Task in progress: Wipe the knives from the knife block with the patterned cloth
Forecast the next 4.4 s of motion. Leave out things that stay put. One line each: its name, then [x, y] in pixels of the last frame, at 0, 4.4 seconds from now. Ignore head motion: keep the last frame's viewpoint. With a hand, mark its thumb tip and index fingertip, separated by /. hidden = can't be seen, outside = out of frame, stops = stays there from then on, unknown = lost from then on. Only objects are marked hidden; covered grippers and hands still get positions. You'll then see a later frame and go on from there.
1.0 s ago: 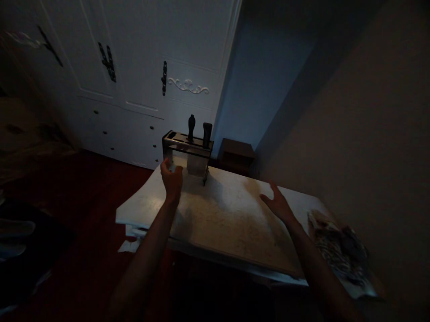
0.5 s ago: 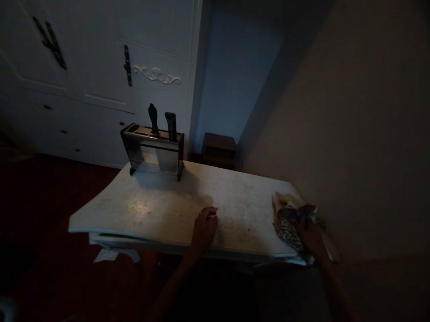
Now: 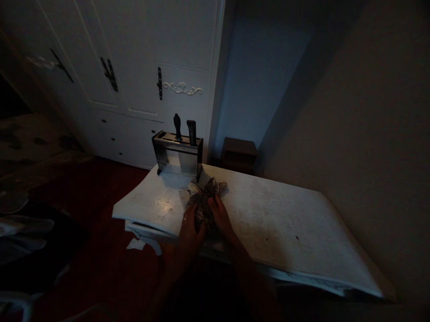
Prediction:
patterned cloth: [204, 202] [169, 199]
left hand: [203, 223]/[198, 206] [209, 243]/[217, 238]

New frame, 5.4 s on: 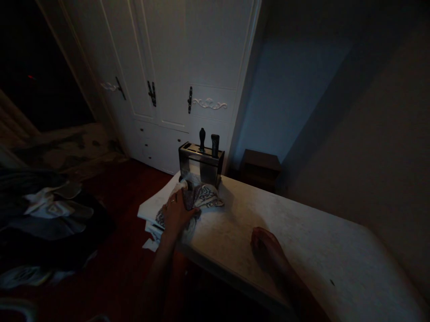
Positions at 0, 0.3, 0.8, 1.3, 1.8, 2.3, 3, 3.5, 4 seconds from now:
patterned cloth: [191, 202] [204, 212] [261, 209] [296, 232] [299, 232] [299, 232] [300, 233] [307, 239] [316, 245]
black-handled cleaver: [212, 163] [212, 163] [212, 163] [212, 163] [211, 161] [212, 158] [255, 123] [322, 173] [288, 211]
left hand: [194, 205]/[181, 189] [196, 206]/[190, 193] [261, 234]/[259, 211] [231, 170]/[230, 167] [218, 146]/[211, 143] [218, 140]/[212, 141] [277, 83]/[264, 81] [314, 150]/[299, 151] [276, 221]/[265, 217]
right hand: [256, 228]/[257, 242] [244, 230]/[245, 232] [254, 216]/[257, 199] [295, 223]/[297, 212] [300, 223]/[297, 221] [300, 222]/[295, 219] [299, 221]/[294, 215] unknown

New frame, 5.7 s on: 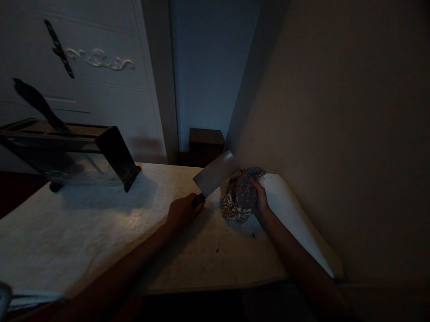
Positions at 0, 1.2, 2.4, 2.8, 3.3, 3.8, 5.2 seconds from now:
patterned cloth: [239, 197] [232, 211] [226, 219] [224, 216] [231, 210] [240, 202] [236, 218]
black-handled cleaver: [212, 177] [218, 178] [224, 179] [232, 178] [213, 190] [216, 189] [212, 178]
left hand: [201, 202]/[196, 201] [203, 202]/[199, 201] [203, 208]/[201, 204] [207, 210]/[203, 207] [202, 212]/[200, 209] [200, 211]/[199, 208] [202, 201]/[200, 201]
right hand: [251, 179]/[246, 179] [231, 199]/[233, 178] [217, 212]/[209, 194] [213, 205]/[210, 180] [222, 192]/[228, 171] [234, 183]/[243, 169] [234, 192]/[234, 179]

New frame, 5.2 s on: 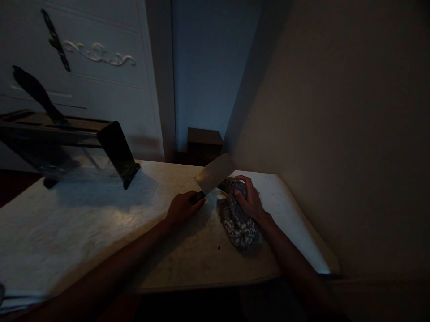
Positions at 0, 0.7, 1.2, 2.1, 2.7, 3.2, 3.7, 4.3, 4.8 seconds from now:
patterned cloth: [237, 216] [234, 223] [239, 204] [229, 226] [232, 227] [226, 225] [224, 223] [224, 222] [233, 212]
black-handled cleaver: [212, 176] [221, 177] [221, 183] [225, 176] [223, 174] [223, 173] [226, 179] [228, 180] [224, 186]
left hand: [203, 199]/[200, 200] [211, 207]/[209, 206] [207, 212]/[207, 209] [205, 208]/[205, 201] stops
right hand: [235, 190]/[235, 178] [225, 198]/[219, 187] [247, 178]/[247, 170] [219, 203]/[210, 193] [220, 208]/[211, 202] [219, 206]/[210, 195] [212, 201]/[206, 192] [216, 196]/[214, 182] [236, 183]/[234, 170]

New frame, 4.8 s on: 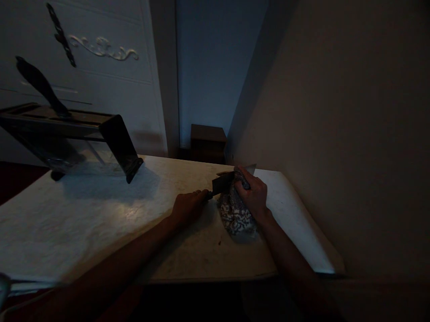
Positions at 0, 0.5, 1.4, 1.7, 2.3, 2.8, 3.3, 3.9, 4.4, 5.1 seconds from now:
patterned cloth: [235, 208] [250, 200] [246, 206] [245, 208] [233, 225] [229, 224] [231, 225] [229, 229] [232, 228] [228, 225]
black-handled cleaver: [226, 182] [229, 181] [224, 172] [221, 166] [212, 166] [230, 170] [217, 168] [227, 168] [216, 166] [218, 168]
left hand: [206, 201]/[207, 194] [205, 201]/[206, 194] [210, 202]/[206, 202] [209, 197]/[204, 200] [203, 193]/[195, 200] [209, 206]/[197, 216] [201, 199]/[194, 204] [209, 208]/[201, 214] [204, 201]/[198, 203] [206, 198]/[191, 208]
right hand: [238, 179]/[236, 166] [258, 171]/[257, 163] unknown

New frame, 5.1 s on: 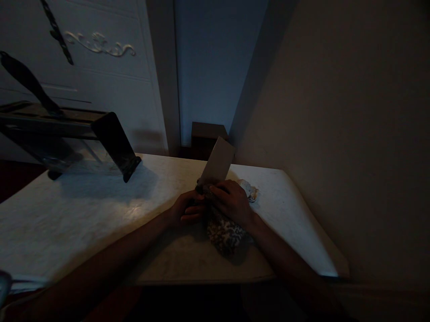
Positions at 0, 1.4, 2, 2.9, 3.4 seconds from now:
patterned cloth: [226, 226] [237, 206] [235, 207] [238, 206] [239, 207]
black-handled cleaver: [216, 166] [219, 176] [211, 169] [220, 188] [225, 179]
left hand: [203, 198]/[188, 208] [194, 205]/[187, 207] [198, 197]/[190, 200] [200, 211]/[196, 211] [200, 209]/[195, 209]
right hand: [212, 196]/[208, 189] [247, 169]/[249, 168] [243, 173]/[244, 168] [244, 172]/[244, 161] [252, 174]/[249, 175]

